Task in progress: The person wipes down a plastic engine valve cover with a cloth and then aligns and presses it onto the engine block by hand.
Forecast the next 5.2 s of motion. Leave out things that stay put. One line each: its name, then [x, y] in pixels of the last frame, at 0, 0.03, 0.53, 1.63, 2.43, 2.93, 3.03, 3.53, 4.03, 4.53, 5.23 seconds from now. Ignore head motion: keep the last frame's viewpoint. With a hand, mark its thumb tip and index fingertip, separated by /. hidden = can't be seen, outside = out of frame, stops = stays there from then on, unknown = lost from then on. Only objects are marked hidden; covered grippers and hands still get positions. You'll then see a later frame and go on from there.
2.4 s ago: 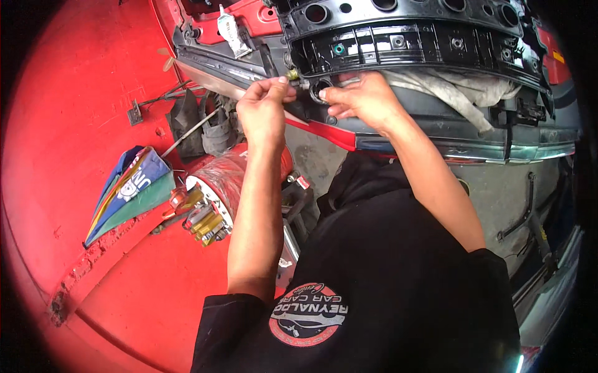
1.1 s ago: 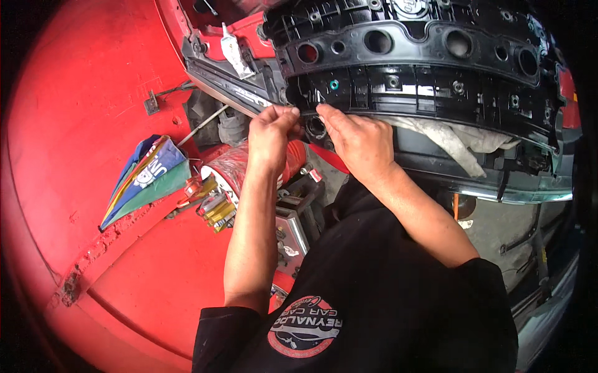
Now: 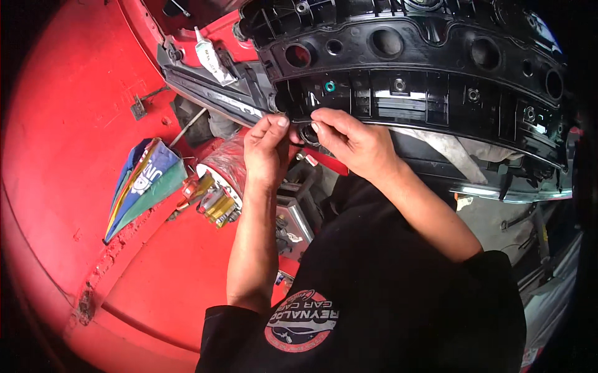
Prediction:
black plastic valve cover: [420, 54] [420, 52] [418, 50] [421, 39] [421, 41] [420, 41] [421, 38] [424, 37] [426, 35] [415, 28] [372, 44]
left hand: [282, 116]/[289, 121] [281, 117]/[287, 120] [288, 128]/[295, 117] [287, 112]/[289, 112] [288, 110]/[292, 116] [288, 110]/[286, 114] [288, 108]/[286, 113] [289, 107]/[286, 113] [286, 111]/[292, 109] [302, 100]/[304, 104] [319, 78]/[325, 77]
right hand: [319, 130]/[318, 113] [319, 129]/[318, 113] [318, 128]/[318, 112] [313, 118]/[319, 108] [314, 119]/[319, 109] [317, 119]/[318, 107] [316, 118]/[319, 108] [319, 119]/[320, 108] [318, 113]/[321, 102] [322, 107]/[326, 96] [339, 87]/[351, 77]

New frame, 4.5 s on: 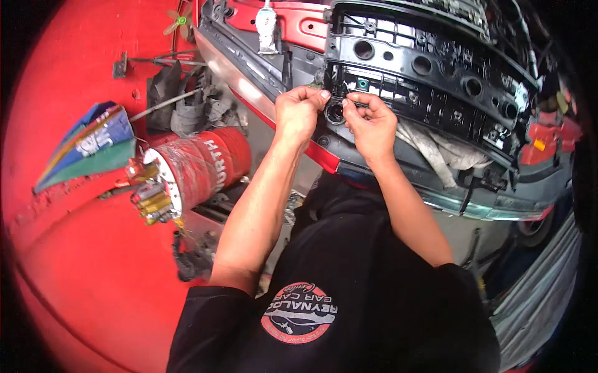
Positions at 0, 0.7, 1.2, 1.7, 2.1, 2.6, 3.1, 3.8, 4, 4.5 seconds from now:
black plastic valve cover: [433, 71] [434, 59] [449, 66] [442, 65] [437, 73] [435, 77] [435, 79] [430, 84] [424, 85] [422, 87]
left hand: [328, 92]/[327, 96] [351, 80]/[349, 84] [355, 82]/[350, 88] [311, 67]/[314, 70] [335, 65]/[329, 70] [326, 68]/[322, 65] [321, 88]/[313, 64] [296, 39]/[294, 38] [314, 21]/[312, 19] [308, 17]/[302, 11]
right hand: [344, 102]/[348, 97] [368, 90]/[374, 89] [362, 87]/[374, 90] [356, 98]/[364, 92] [357, 105]/[358, 100] [357, 109]/[358, 102] [351, 112]/[353, 105] [347, 121]/[348, 107] [347, 125]/[348, 109] [346, 128]/[347, 107]

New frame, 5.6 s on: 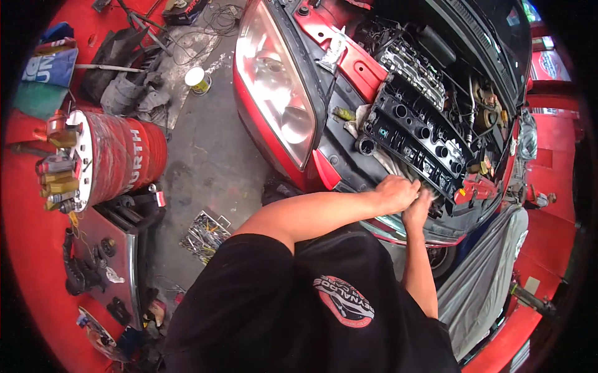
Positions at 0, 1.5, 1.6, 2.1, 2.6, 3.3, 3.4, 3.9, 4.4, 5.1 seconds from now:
black plastic valve cover: [417, 130] [417, 130] [419, 137] [420, 138] [417, 139] [428, 142] stops
stained white cloth: [392, 168] [391, 185] [389, 186] [376, 181] [351, 175] [354, 169] [363, 170] [377, 172] [373, 180] [381, 178]
left hand: [414, 197]/[409, 189] [372, 213]/[389, 208] [371, 215]/[389, 210] [338, 113]/[341, 112] [366, 105]/[354, 107] [333, 79]/[328, 85] [325, 97]/[322, 100] [362, 146]/[362, 122] [370, 143]/[363, 125] [378, 146]/[366, 119]
right hand: [411, 194]/[417, 192] [430, 180]/[414, 175] [418, 169]/[402, 166] [408, 159]/[401, 153] [404, 159]/[397, 154] [404, 169]/[394, 166] [390, 183]/[386, 175] [394, 142]/[397, 127] [387, 142]/[386, 127] [398, 142]/[401, 137]

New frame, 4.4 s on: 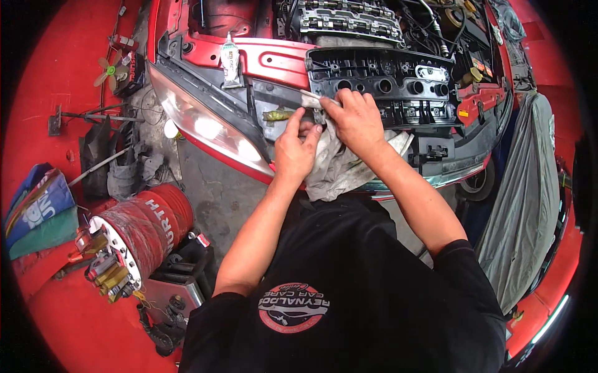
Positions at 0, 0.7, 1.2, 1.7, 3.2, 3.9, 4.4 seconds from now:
stained white cloth: [338, 163] [345, 157] [353, 154] [372, 156] [332, 172] [377, 153] [390, 147]
left hand: [318, 127]/[303, 111] [329, 123]/[305, 101] [322, 123]/[297, 102] [326, 127]/[301, 99] [291, 140]/[290, 134] [308, 136]/[308, 129] [350, 148]/[349, 135]
right hand: [335, 115]/[324, 101] [348, 107]/[349, 100] [363, 109]/[360, 104] [414, 107]/[417, 101] [334, 168]/[333, 149] [331, 152]/[334, 133] [354, 167]/[369, 137]

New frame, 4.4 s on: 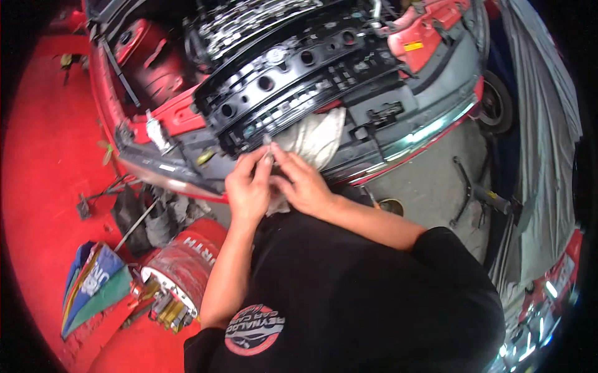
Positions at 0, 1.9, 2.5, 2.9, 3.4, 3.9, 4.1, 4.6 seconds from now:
stained white cloth: [310, 140] [316, 165] [329, 252] [372, 240] [339, 231] [330, 232] [327, 227] [317, 213]
left hand: [262, 163]/[261, 149] [245, 190]/[236, 178] [338, 186]/[346, 157] [365, 245]/[381, 229] [356, 248]/[370, 233] [332, 241]/[345, 227] [325, 229]/[336, 209] [319, 232]/[333, 210]
right hand: [273, 179]/[272, 145] [330, 118]/[332, 113] [357, 257]/[360, 225] [393, 254]/[393, 220] [359, 228]/[336, 217] [334, 234]/[334, 221] [321, 237]/[328, 217] [311, 231]/[326, 198]

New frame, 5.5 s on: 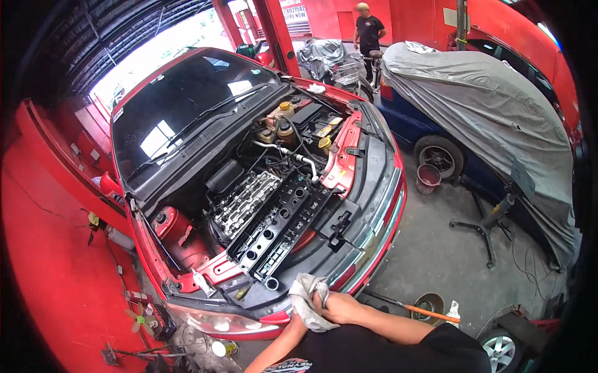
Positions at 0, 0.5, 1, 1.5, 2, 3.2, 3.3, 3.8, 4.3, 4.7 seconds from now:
stained white cloth: [308, 298] [321, 285] [325, 284] [352, 296] [325, 282] [324, 283] [325, 283] [329, 276] [361, 276] [354, 284]
left hand: [320, 292]/[320, 284] [318, 275]/[315, 270] [337, 253]/[332, 248] [360, 255]/[358, 251] [322, 270]/[318, 262] [321, 275]/[322, 267] [321, 273]/[323, 265] [338, 269]/[342, 263] [386, 287]/[394, 272] [372, 296]/[377, 275]
right hand: [316, 307]/[319, 301] [358, 305]/[356, 287] [365, 307]/[368, 292] [391, 310]/[403, 295] [413, 286]/[441, 272] unknown

